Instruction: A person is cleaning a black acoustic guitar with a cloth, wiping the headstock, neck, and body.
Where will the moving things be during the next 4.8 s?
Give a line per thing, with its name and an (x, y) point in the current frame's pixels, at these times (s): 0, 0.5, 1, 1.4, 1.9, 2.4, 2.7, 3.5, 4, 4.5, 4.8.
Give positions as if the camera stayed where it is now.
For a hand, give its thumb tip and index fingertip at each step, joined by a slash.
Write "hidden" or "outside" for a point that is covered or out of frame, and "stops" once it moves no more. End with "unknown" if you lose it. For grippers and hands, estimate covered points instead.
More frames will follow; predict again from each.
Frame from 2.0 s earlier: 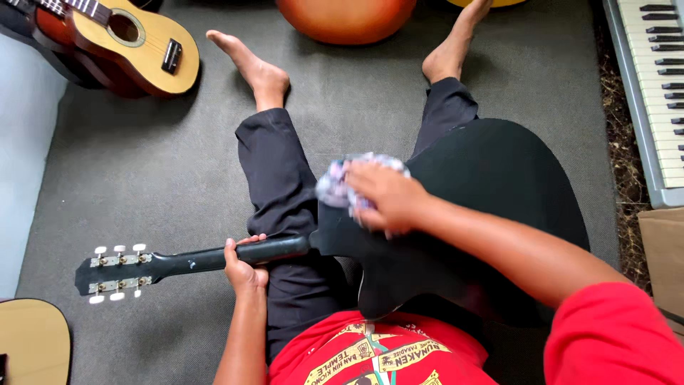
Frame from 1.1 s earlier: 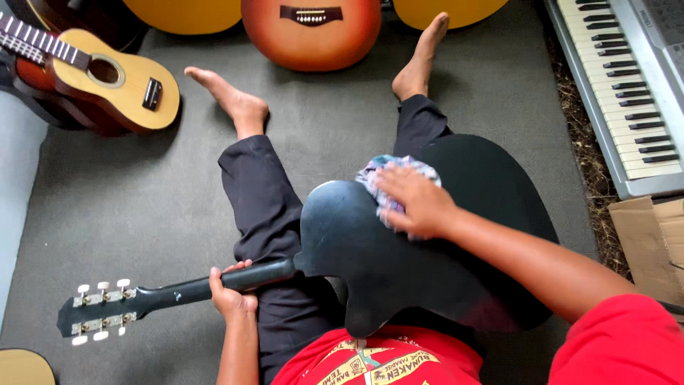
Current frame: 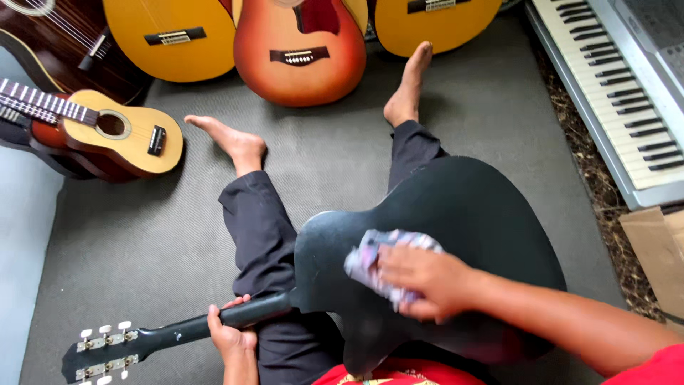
black acoustic guitar: (411, 267) (415, 287) (411, 276) (413, 265) (417, 245) (416, 283) (414, 260) (416, 255) (417, 266) (434, 295) (418, 263)
purple and white patterned cloth: (390, 264) (400, 243) (411, 213) (390, 309) (388, 287) (418, 212) (388, 313) (369, 260) (334, 335) (345, 246) (321, 308)
right hand: (401, 307)/(381, 276) (397, 287)/(383, 249) (406, 242)/(394, 213) (408, 362)/(382, 330) (394, 346)/(371, 303) (408, 253)/(399, 215) (403, 368)/(376, 334) (383, 311)/(360, 276) outside/(317, 359) (349, 279)/(332, 245) (330, 352)/(303, 326)

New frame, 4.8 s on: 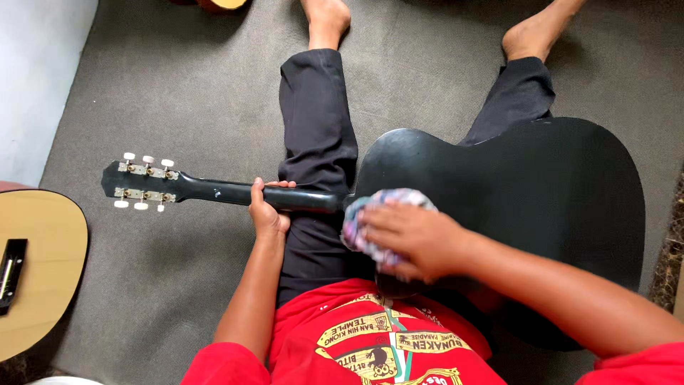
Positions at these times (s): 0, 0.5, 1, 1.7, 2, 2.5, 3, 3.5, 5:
black acoustic guitar: (476, 219) (480, 214) (473, 232) (465, 243) (476, 218) (473, 223) (465, 249) (453, 245) (451, 223)
purple and white patterned cloth: (387, 225) (368, 210) (399, 149) (395, 158) (381, 222) (383, 228) (436, 171) (454, 176) (511, 157)
right hand: (381, 267)/(363, 235) (372, 259)/(352, 222) (387, 173)/(377, 139) (386, 197)/(374, 164) (374, 265)/(357, 237) (382, 276)/(367, 241) (422, 206)/(422, 167) (444, 209)/(441, 169) (482, 180)/(491, 142)

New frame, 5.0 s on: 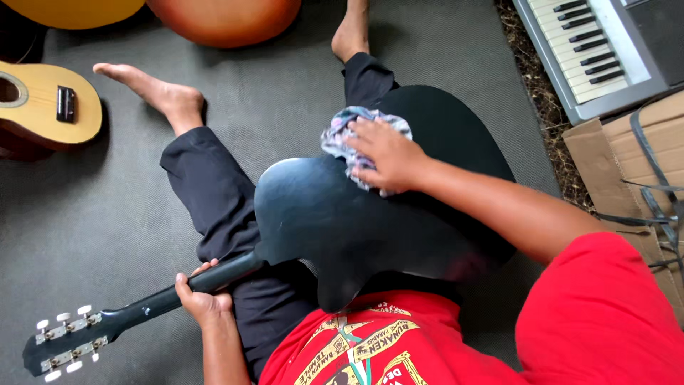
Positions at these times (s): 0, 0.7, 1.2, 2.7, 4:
black acoustic guitar: (372, 214) (367, 217) (352, 232) (352, 243) (362, 238)
purple and white patterned cloth: (364, 143) (391, 141) (405, 208) (394, 179) (422, 126)
left hand: (181, 276)/(201, 269) (179, 280)/(198, 274) (169, 283)/(192, 275) (163, 289)/(181, 286) (168, 288)/(187, 285)
right hand: (354, 172)/(343, 140) (381, 166)/(374, 137) (402, 243)/(390, 209) (370, 209)/(374, 170) (392, 126)/(405, 102)

